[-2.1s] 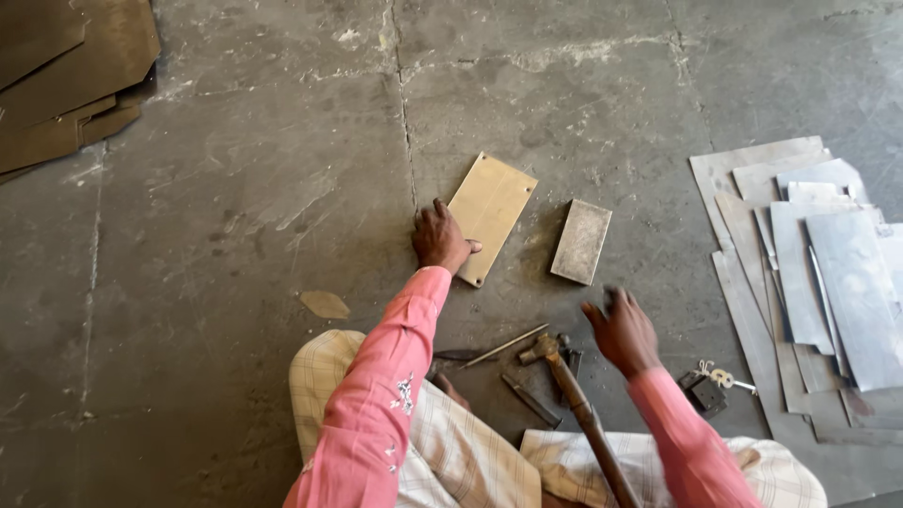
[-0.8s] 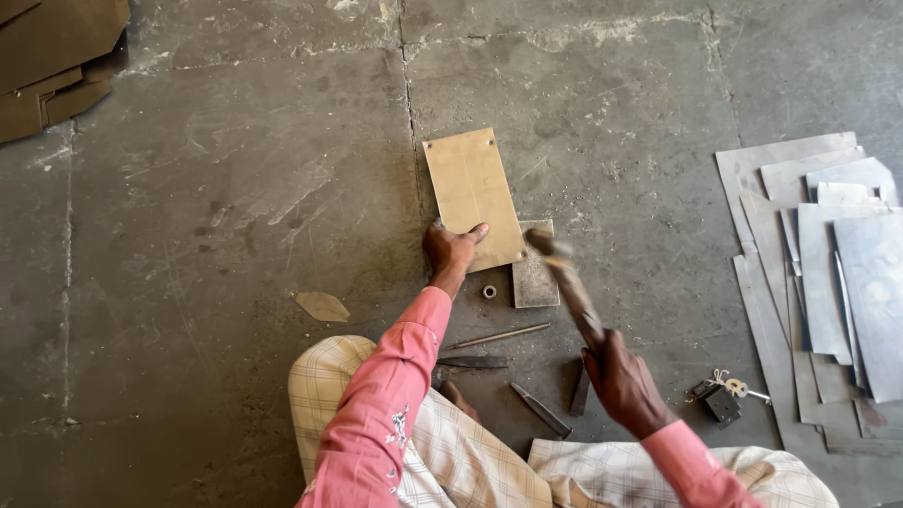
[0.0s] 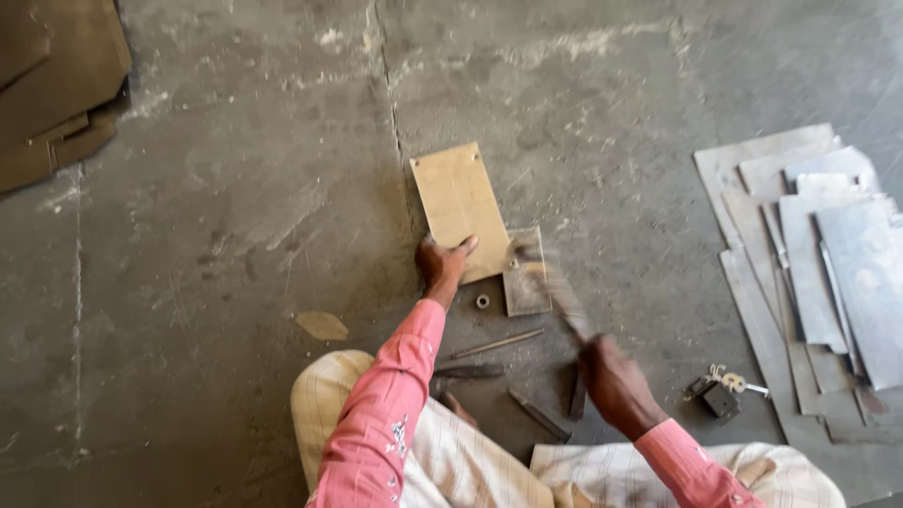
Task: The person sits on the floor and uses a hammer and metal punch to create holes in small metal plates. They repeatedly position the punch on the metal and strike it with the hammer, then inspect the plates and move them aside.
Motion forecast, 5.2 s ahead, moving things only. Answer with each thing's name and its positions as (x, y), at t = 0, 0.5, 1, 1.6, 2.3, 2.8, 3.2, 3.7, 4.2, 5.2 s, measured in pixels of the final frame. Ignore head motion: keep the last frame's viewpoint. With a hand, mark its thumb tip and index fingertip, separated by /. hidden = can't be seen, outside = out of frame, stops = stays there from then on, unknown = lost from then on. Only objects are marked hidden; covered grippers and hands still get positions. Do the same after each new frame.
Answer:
rectangular metal plate with corner holes: (461, 212) (461, 238) (460, 284) (458, 285) (467, 310) (469, 316) (470, 327) (451, 227) (455, 227) (415, 249)
ball-peen hammer: (569, 310) (595, 312) (643, 311) (592, 314) (730, 352) (569, 328) (575, 337) (625, 302) (576, 292) (625, 380)
left hand: (474, 235)/(450, 230) (449, 247)/(425, 244) (441, 280)/(415, 267) (442, 279)/(413, 266) (458, 291)/(425, 280) (458, 294)/(425, 286) (456, 299)/(426, 284) (478, 256)/(468, 246) (481, 247)/(463, 244) (439, 267)/(435, 270)
right hand: (585, 354)/(594, 352) (601, 360)/(615, 361) (606, 369)/(607, 350) (597, 360)/(613, 353) (625, 366)/(632, 376) (584, 359)/(602, 354) (580, 360)/(596, 359) (624, 357)/(626, 361) (586, 345)/(598, 344) (623, 388)/(615, 402)

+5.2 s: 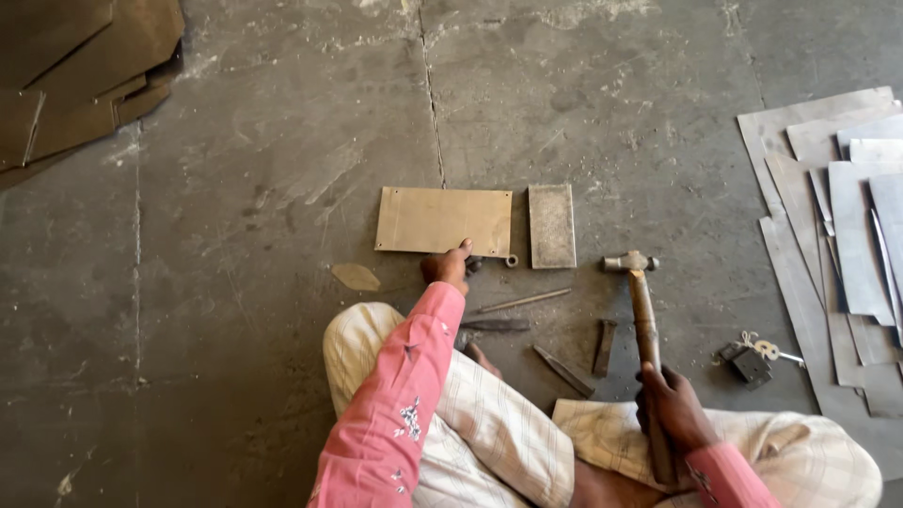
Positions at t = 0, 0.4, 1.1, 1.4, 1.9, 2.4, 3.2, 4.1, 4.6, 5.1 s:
rectangular metal plate with corner holes: (444, 222) (447, 229) (447, 234) (449, 232) (450, 229) (446, 234) (446, 234) (446, 234) (446, 234) (460, 201)
ball-peen hammer: (646, 346) (645, 358) (639, 324) (639, 324) (639, 324) (652, 356) (621, 345) (760, 413) (637, 360) (633, 352)
steel anvil block: (552, 226) (552, 226) (552, 226) (547, 227) (557, 244) stops
thin metal punch: (523, 301) (523, 301) (464, 266) (439, 252) (437, 250) (491, 229) (500, 235) (512, 252) (505, 254) (455, 239)
left hand: (467, 240)/(463, 243) (475, 249)/(472, 261) (493, 293)/(488, 283) (470, 257)/(471, 275) (461, 251)/(468, 276) (509, 241)/(508, 233) (514, 249)/(509, 245) (514, 252)/(515, 249) (503, 247)/(503, 245) (481, 227)/(475, 232)
right hand: (645, 365)/(636, 379) (638, 362)/(635, 376) (582, 294)/(605, 274) (528, 268)/(564, 240) (606, 312)/(640, 293) (646, 386)/(642, 377) (629, 393)/(642, 391) (738, 384)/(727, 376) (633, 395)/(641, 391) (619, 381)/(624, 382)

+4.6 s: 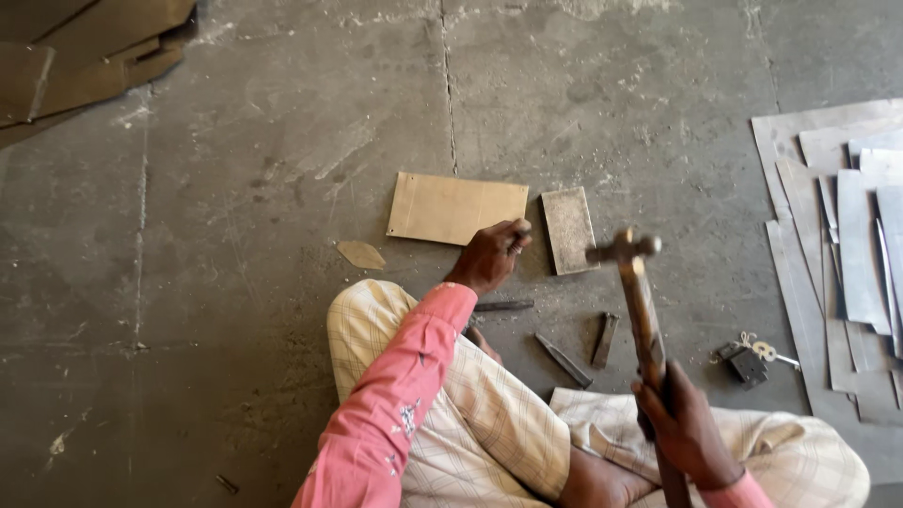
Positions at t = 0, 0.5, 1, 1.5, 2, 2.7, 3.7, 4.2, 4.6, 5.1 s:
rectangular metal plate with corner holes: (457, 210) (475, 183) (498, 178) (462, 173) (477, 180) (490, 189) (492, 193) (499, 192) stops
ball-peen hammer: (648, 346) (642, 339) (593, 264) (637, 323) (654, 336) hidden (649, 299) (649, 299) (655, 356) (811, 378)
steel anvil block: (569, 230) (569, 230) (569, 230) (569, 230) (569, 230) (585, 210) (620, 190) (656, 192) stops
thin metal punch: (518, 237) (469, 220) (484, 206) (503, 219) (431, 195) (475, 219) (476, 223) (473, 206) (512, 213) (524, 236)
left hand: (516, 232)/(515, 230) (494, 212)/(487, 216) (510, 209)/(499, 220) (506, 196)/(513, 198) (455, 223)/(415, 211) (494, 233)/(480, 236) (494, 238)/(479, 244) (498, 216)/(492, 231) (521, 226)/(522, 217) (530, 242)/(528, 236)
right hand: (636, 385)/(644, 382) (623, 370)/(628, 373) (599, 313)/(615, 313) (626, 344)/(624, 346) (623, 333)/(655, 311) (591, 245)/(620, 222) (594, 217)/(651, 202) (668, 340)/(685, 333) (644, 358)/(635, 359) (694, 399)/(705, 372)

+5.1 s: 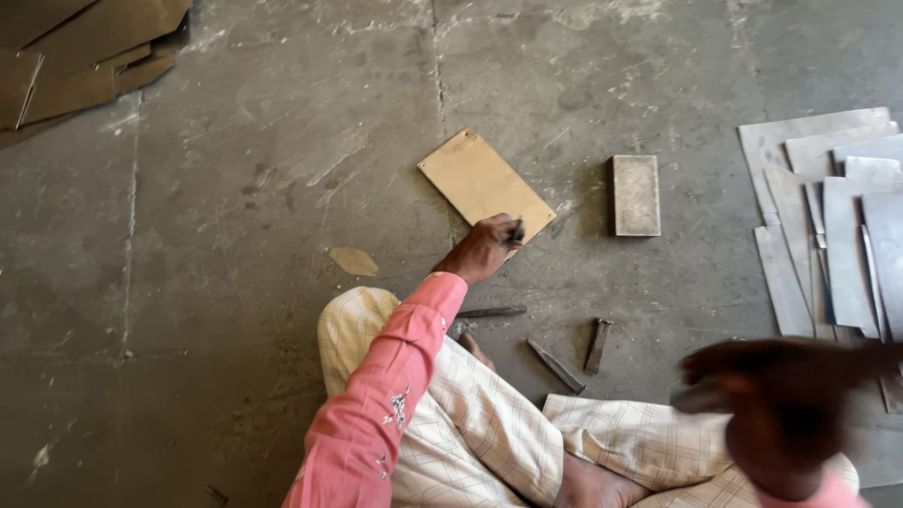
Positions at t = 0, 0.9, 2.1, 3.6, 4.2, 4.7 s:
rectangular metal plate with corner holes: (485, 189) (485, 189) (559, 162) outside outside outside
ball-peen hammer: (790, 370) (621, 309) (692, 287) (681, 374) stops
thin metal punch: (514, 234) (507, 234) (498, 260) stops
left hand: (520, 241)/(518, 234) (513, 238)/(512, 235) (573, 195)/(564, 186) (621, 285)/(621, 283) (461, 197)/(458, 204) (448, 193)/(447, 203)
right hand: (679, 392)/(689, 365) (626, 371)/(643, 363) (674, 328)/(689, 330) outside outside outside

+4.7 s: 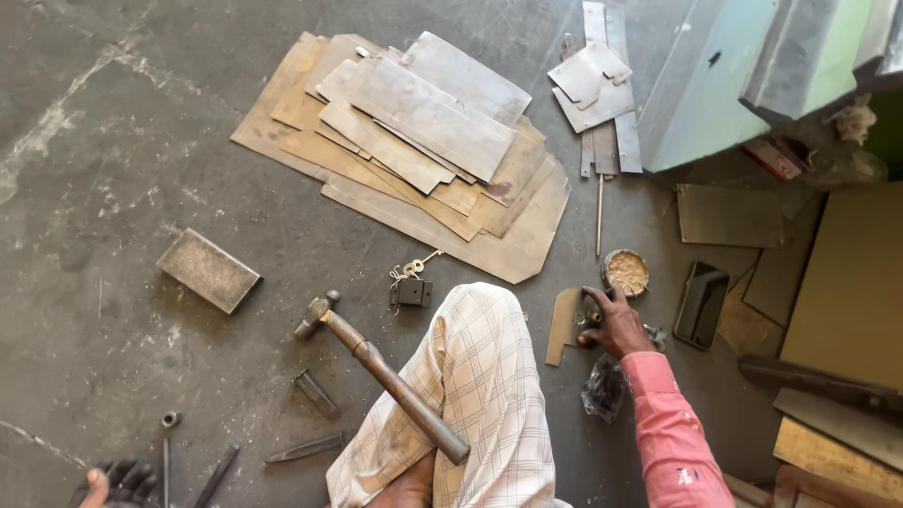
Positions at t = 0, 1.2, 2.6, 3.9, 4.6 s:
small leaf-shaped metal piece: hidden hidden hidden (107, 469) (684, 213)
notched rounded metal plate with hole: (569, 320) (716, 233) hidden hidden hidden
left hand: (95, 441)/(119, 437) (136, 428)/(143, 437) outside (113, 475)/(82, 494) (265, 365)/(265, 352)
right hand: (582, 339)/(589, 284) (728, 236)/(720, 243) (405, 266)/(404, 249) (356, 324)/(353, 314) (676, 208)/(677, 212)

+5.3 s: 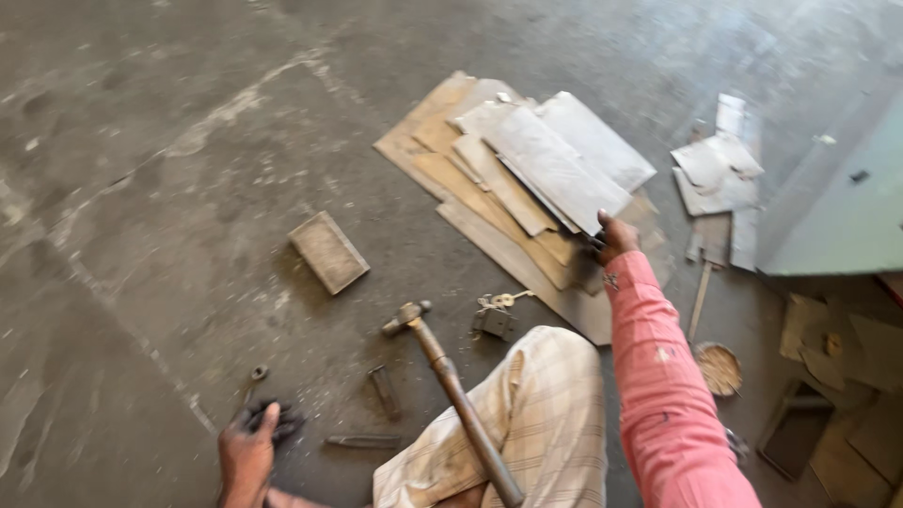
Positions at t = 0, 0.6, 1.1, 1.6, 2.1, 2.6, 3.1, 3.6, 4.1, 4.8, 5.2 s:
ball-peen hammer: (454, 395) (454, 395) (454, 395) (454, 395) (407, 356) (317, 344) (316, 297) (306, 314) (296, 310) (307, 311) (321, 343)
long plain metal sheet: (557, 167) (539, 178) (157, 380) (184, 357) (248, 341) (243, 342) (263, 372) (279, 388) (269, 364) (208, 356) (190, 344)
left hand: (276, 408)/(280, 404) (290, 398)/(293, 392) (206, 388)/(198, 376) (214, 377)/(208, 373) (285, 356)/(248, 354) (280, 355)/(231, 345) (266, 384)/(237, 363) (270, 395)/(251, 367) (257, 370)/(253, 362) (260, 354)/(243, 354) (253, 350)/(244, 350)
right hand: (597, 214)/(600, 223) (585, 201)/(585, 203) (353, 351)/(356, 343) (366, 349)/(370, 296) (435, 380)/(424, 332) (363, 360)/(336, 328) (364, 321)/(339, 288) (354, 332)/(330, 296) (344, 331)/(324, 293) (355, 330)/(333, 293) (378, 360)/(349, 331)

